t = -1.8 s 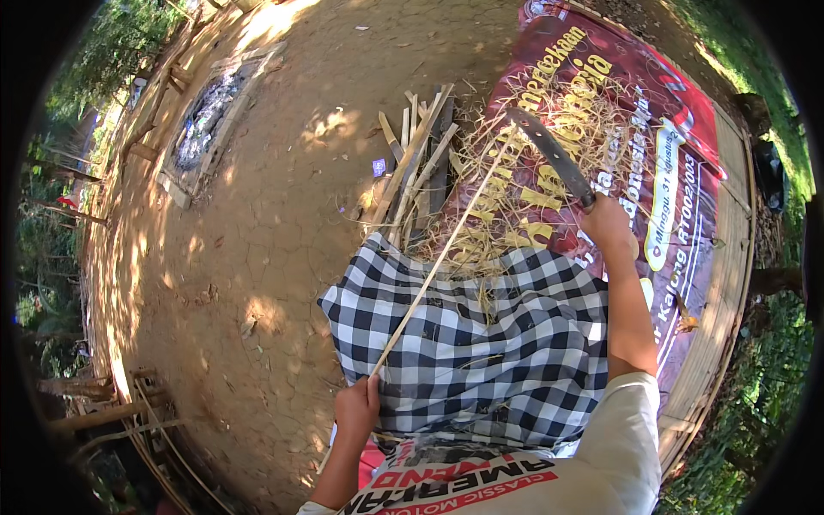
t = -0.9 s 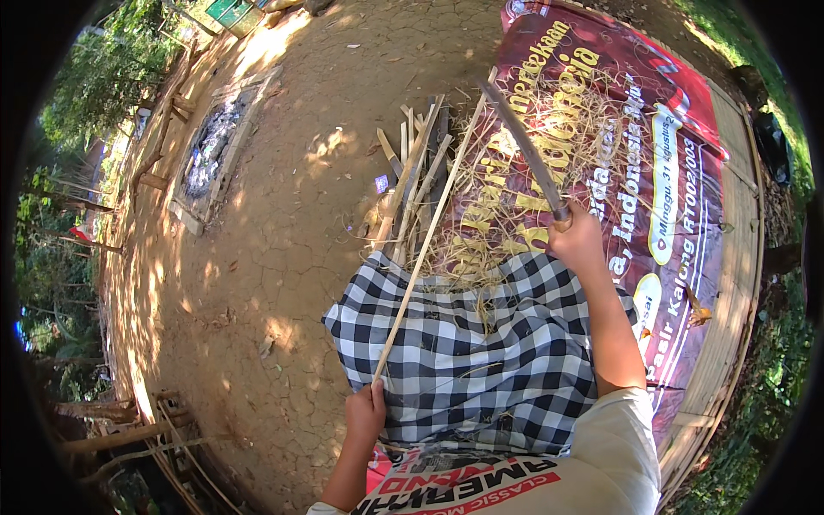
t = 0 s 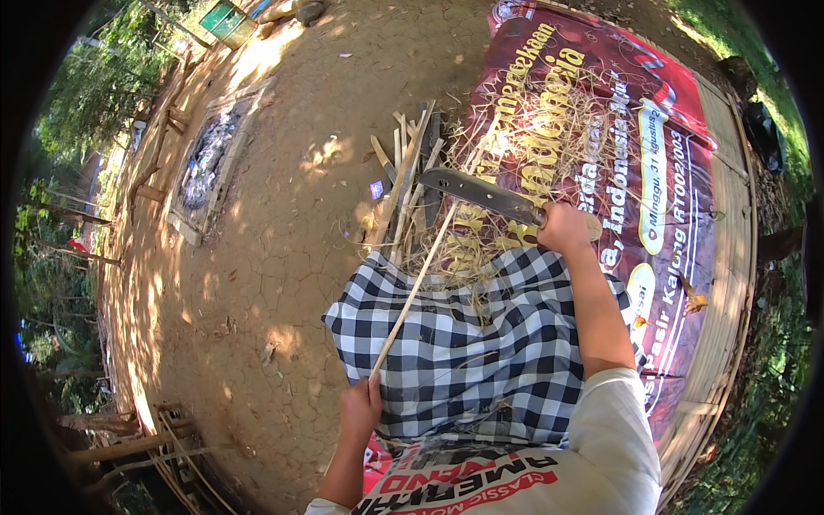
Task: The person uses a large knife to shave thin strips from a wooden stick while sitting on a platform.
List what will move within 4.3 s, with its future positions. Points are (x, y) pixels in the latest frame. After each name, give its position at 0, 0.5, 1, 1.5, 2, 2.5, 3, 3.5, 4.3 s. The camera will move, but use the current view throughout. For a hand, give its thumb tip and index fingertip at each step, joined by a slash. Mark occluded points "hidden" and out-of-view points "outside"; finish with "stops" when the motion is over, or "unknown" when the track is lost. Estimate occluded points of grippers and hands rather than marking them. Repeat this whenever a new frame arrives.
large knife with wooden handle: (507, 205) (459, 252) (460, 241) (482, 223) (491, 209) (504, 174) (540, 157) (552, 165) (582, 159)
long thin wooden stick: (435, 247) (431, 276) (432, 270) (436, 257) (430, 244) (426, 239) (439, 248) (441, 271) (445, 228)
left hand: (376, 377)/(373, 392) (369, 381)/(364, 395) (367, 381)/(362, 396) (364, 379)/(359, 396) (359, 386)/(355, 400) (361, 384)/(358, 397) (365, 381)/(360, 393) (372, 376)/(363, 389) (362, 382)/(359, 395)
right hand: (541, 229)/(542, 219) (509, 254)/(509, 242) (509, 240)/(507, 230) (533, 221)/(531, 211) (537, 208)/(536, 198) (544, 194)/(547, 185) (558, 193)/(562, 188) (564, 202)/(568, 199) (579, 193)/(584, 195)

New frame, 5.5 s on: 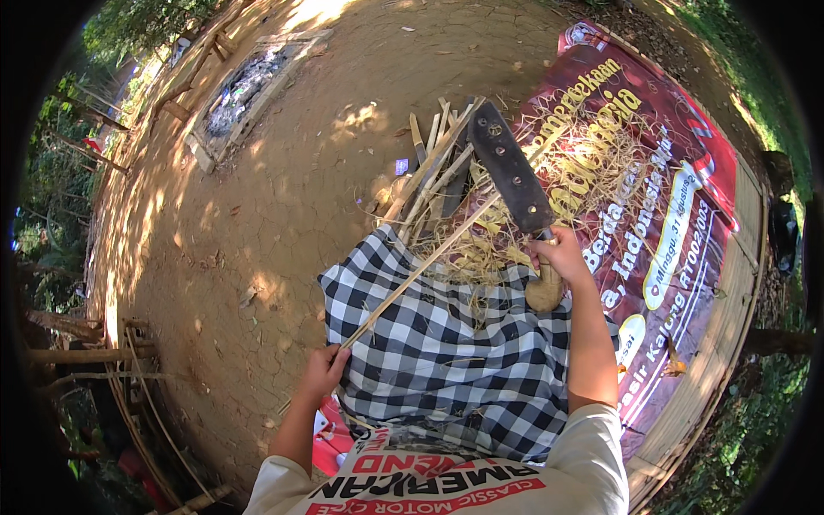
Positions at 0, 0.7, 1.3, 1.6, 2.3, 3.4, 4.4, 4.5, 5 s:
large knife with wooden handle: (524, 200) (564, 183) (544, 211) (520, 232) (513, 213) (435, 277) (426, 287) (417, 295) (396, 324)
long thin wooden stick: (447, 245) (442, 267) (462, 263) (460, 265) (463, 263) (447, 258) stops
right hand: (530, 246)/(530, 242) (545, 243)/(552, 239) (539, 278)/(543, 268) (521, 295)/(526, 282) (493, 288)/(500, 279) (437, 346)/(442, 334) (434, 350)/(437, 343) (422, 362)/(425, 353) (420, 378)/(421, 369)

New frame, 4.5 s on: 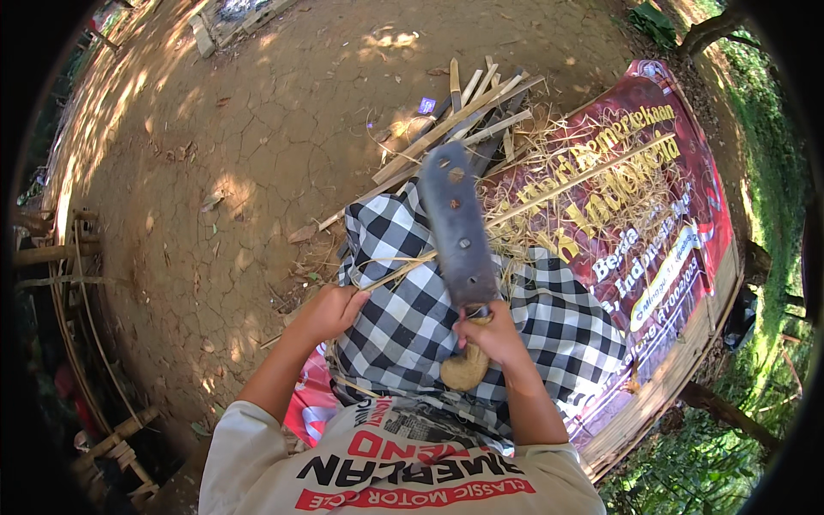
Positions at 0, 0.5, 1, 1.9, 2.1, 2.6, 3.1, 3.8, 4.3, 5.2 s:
large knife with wooden handle: (465, 257) (429, 282) (618, 265) (572, 254) (578, 254) (575, 267) (586, 258) (557, 257) (515, 273) (446, 292)
long thin wooden stick: (493, 223) (497, 223) (509, 259) (494, 254) (492, 255) (500, 261) (503, 260) (496, 267) (490, 267) (494, 249)
left hand: (366, 295)/(353, 306) (365, 297)/(353, 307) (362, 320)/(346, 325) (347, 330)/(335, 335) (349, 329)/(336, 332) (347, 326)/(332, 331) (347, 326)/(331, 330) (348, 323)/(334, 328) (347, 323)/(331, 328) (352, 319)/(339, 326)
right hand: (454, 331)/(459, 323) (446, 348)/(448, 338) (572, 303)/(580, 298) (556, 308)/(561, 302) (555, 306)/(561, 298) (560, 319)/(564, 311) (558, 311)/(564, 301) (533, 316)/(539, 310) (496, 333)/(502, 326) (461, 351)/(461, 342)

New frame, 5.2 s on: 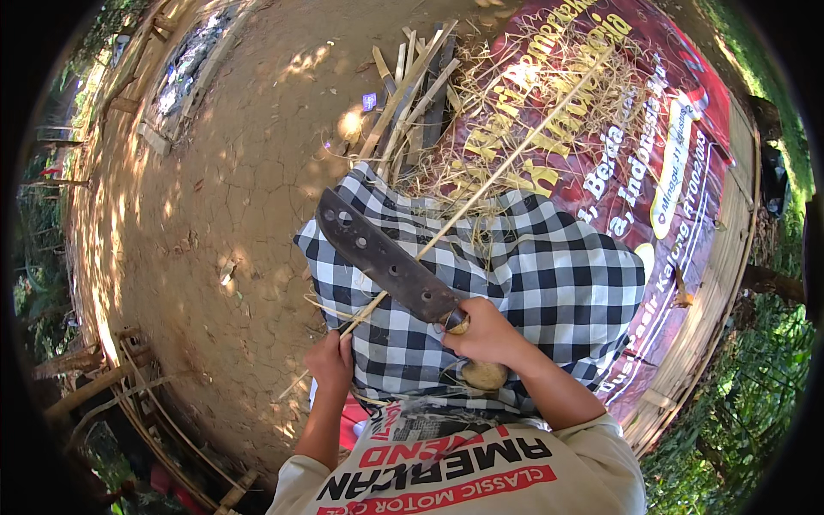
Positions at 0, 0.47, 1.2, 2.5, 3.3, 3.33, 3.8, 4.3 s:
large knife with wooden handle: (411, 281) (439, 244) (433, 254) (426, 265) (417, 251) (414, 261) (419, 267) (461, 237)
long thin wooden stick: (461, 214) (442, 184) (439, 185) (438, 190) (453, 185) (451, 186) (439, 175) (426, 161)
left hand: (348, 335)/(339, 345) (348, 310)/(339, 325) (346, 309)/(338, 323) (353, 308)/(343, 322) (345, 328)/(341, 342) (345, 329)/(341, 343) (349, 328)/(347, 343) (351, 325)/(348, 339)
right hand: (448, 334)/(446, 324) (463, 309)/(464, 299) (463, 316)/(463, 303) (449, 336)/(449, 326) (472, 294)/(474, 266) (468, 295)/(468, 268) (479, 262)/(475, 245) (520, 244)/(521, 225)

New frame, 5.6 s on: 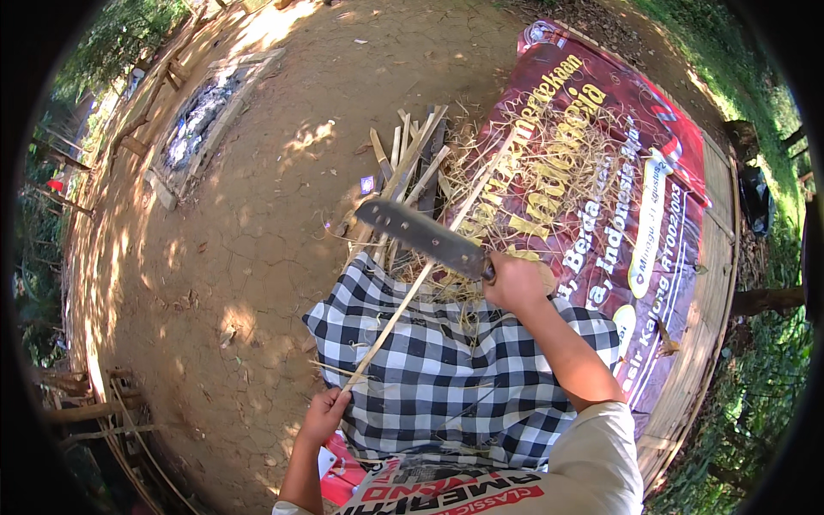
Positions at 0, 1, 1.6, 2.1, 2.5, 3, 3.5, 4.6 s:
large knife with wooden handle: (451, 250) (511, 215) (513, 213) (549, 199) (524, 193) (591, 200) (475, 230) (504, 268)
long thin wooden stick: (425, 272) (404, 269) (403, 277) (364, 272) (433, 285) (427, 272) (435, 275) (458, 314)
left hand: (349, 395)/(343, 410) (325, 417)/(325, 431) (315, 426)/(314, 440) (302, 441)/(304, 457) (338, 419)/(337, 426) (345, 415)/(344, 434) (354, 409)/(348, 431) (362, 414)/(354, 431)
right hand: (493, 277)/(499, 267) (536, 243)/(544, 237) (538, 244)/(541, 235) (552, 233)/(554, 232) (542, 234)/(546, 229) (565, 216)/(565, 219) (497, 276)/(498, 269) (516, 325)/(519, 314)

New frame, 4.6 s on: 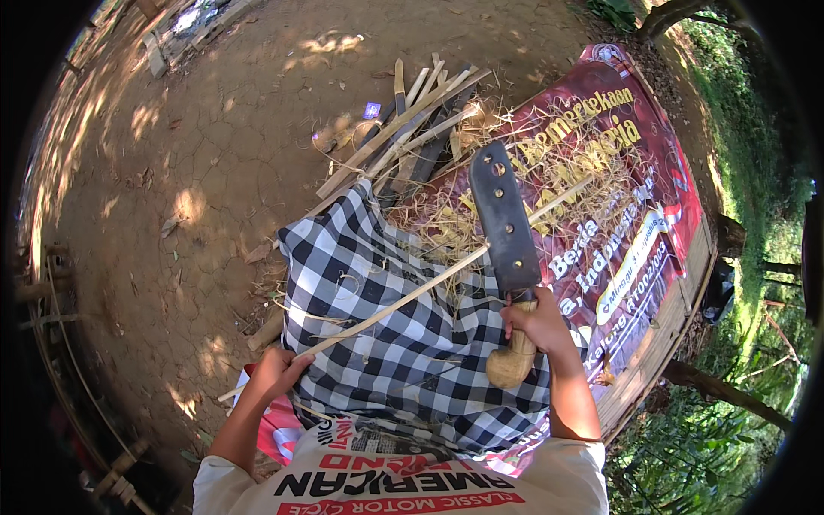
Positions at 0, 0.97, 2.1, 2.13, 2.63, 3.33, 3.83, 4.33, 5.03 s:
large knife with wooden handle: (512, 251) (520, 258) (485, 282) (488, 280) (497, 278) (488, 295) (496, 288) (481, 301) (467, 305)
long thin wooden stick: (440, 277) (448, 260) (446, 271) stops
right hand: (506, 311)/(511, 301) (511, 320)/(514, 309) (474, 345)/(478, 330) (477, 345)/(481, 330) (488, 344)/(491, 330) (487, 361)/(486, 346) (484, 355)/(489, 343) (479, 376)/(478, 361) (468, 377)/(467, 363)

